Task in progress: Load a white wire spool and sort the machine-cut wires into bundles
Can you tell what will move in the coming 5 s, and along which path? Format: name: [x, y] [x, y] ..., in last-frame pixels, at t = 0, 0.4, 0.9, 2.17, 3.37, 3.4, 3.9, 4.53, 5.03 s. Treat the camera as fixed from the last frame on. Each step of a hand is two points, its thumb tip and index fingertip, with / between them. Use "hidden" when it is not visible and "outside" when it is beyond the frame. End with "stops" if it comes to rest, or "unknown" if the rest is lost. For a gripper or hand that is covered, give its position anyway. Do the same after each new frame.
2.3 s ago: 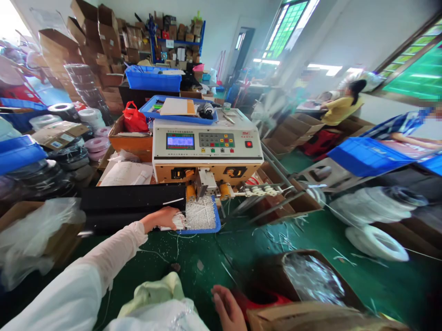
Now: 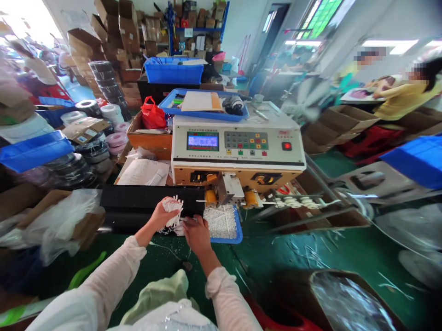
bundle of cut white wires: [173, 209] [172, 216] [185, 224] hidden outside outside hidden hidden hidden
left hand: [179, 210]/[175, 203] [178, 211]/[178, 207] [194, 222]/[191, 216] unknown
right hand: [185, 228]/[181, 222] [188, 217]/[187, 211] [188, 226]/[191, 222] [195, 221]/[199, 228] [269, 325]/[270, 325] outside unknown

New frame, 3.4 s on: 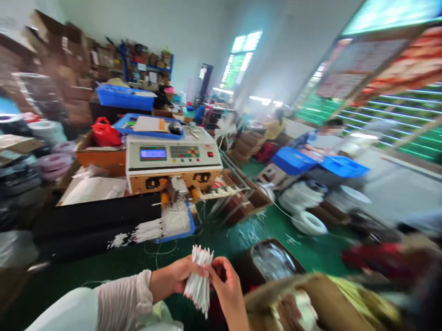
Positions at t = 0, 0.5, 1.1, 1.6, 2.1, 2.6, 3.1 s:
bundle of cut white wires: [199, 278] outside outside hidden hidden hidden outside
left hand: [210, 282]/[214, 275] outside unknown
right hand: [206, 263]/[209, 268] outside outside outside unknown

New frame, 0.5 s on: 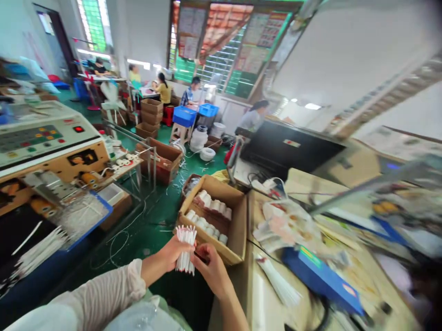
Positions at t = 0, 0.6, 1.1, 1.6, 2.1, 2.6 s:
bundle of cut white wires: [186, 249] [244, 281] [257, 282] [263, 292] [263, 294] [259, 263]
left hand: [194, 250]/[196, 244] [261, 285]/[261, 279] [270, 291]/[272, 282] [272, 295]/[280, 298] [274, 296]/[281, 294] [271, 267]/[270, 259]
right hand: [192, 255]/[197, 253] [233, 292]/[233, 275] [241, 278]/[244, 271] [251, 291]/[250, 282] [285, 315]/[268, 305] [290, 317]/[276, 308]

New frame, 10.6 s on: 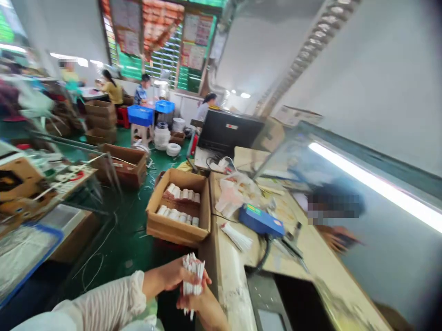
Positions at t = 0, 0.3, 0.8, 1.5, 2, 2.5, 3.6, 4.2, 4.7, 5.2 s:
bundle of cut white wires: [193, 277] [211, 266] [227, 240] [241, 250] [237, 248] [243, 249] [238, 251] [238, 249] [239, 251] [241, 251]
left hand: [199, 284]/[207, 281] [217, 268]/[225, 263] [239, 240]/[238, 238] [247, 254]/[254, 262] [248, 250]/[249, 248] [250, 259]/[250, 252] [241, 260]/[248, 253] stops
right hand: [180, 302]/[183, 293] [198, 275]/[201, 272] [221, 256]/[232, 241] [227, 258]/[227, 256] [241, 255]/[244, 256] [234, 255]/[249, 248] [234, 263]/[249, 245] [232, 263]/[241, 242] [234, 265]/[238, 241] [235, 267]/[237, 241]

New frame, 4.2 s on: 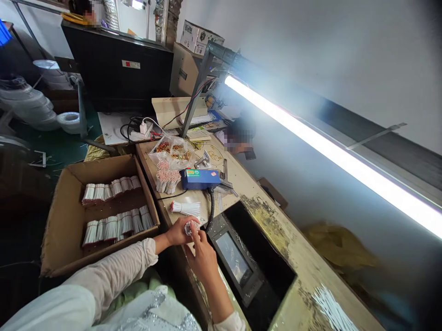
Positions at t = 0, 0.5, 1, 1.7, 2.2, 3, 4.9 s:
bundle of cut white wires: [191, 229] [192, 229] [194, 227] [190, 227] [190, 224] [201, 239] [194, 225]
left hand: [197, 237]/[200, 226] [196, 238]/[200, 225] [197, 236]/[200, 222] [197, 237]/[199, 226] [202, 227]/[198, 223] [210, 252]/[210, 234] [204, 233]/[200, 219]
right hand: [189, 246]/[191, 222] [192, 247]/[188, 223] [193, 248]/[187, 223] [194, 247]/[192, 222] [196, 237]/[202, 227] [188, 257]/[188, 244] [189, 238]/[189, 227]

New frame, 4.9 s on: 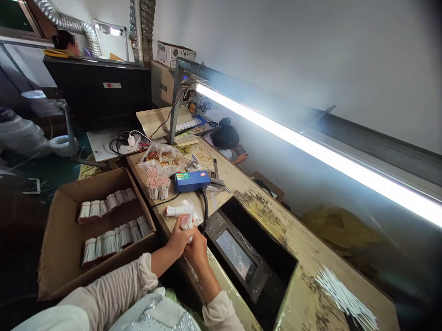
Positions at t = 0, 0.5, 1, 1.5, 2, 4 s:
bundle of cut white wires: [187, 225] [189, 235] [177, 238] [184, 221] [185, 227] [183, 223]
left hand: [196, 230]/[192, 218] [195, 240]/[200, 231] [184, 238]/[186, 231] [192, 226]/[191, 219] [187, 233]/[189, 225] unknown
right hand: [184, 239]/[184, 228] [179, 255]/[178, 243] [175, 256]/[173, 247] [178, 234]/[190, 216] [180, 236]/[190, 216] [190, 245]/[180, 216]

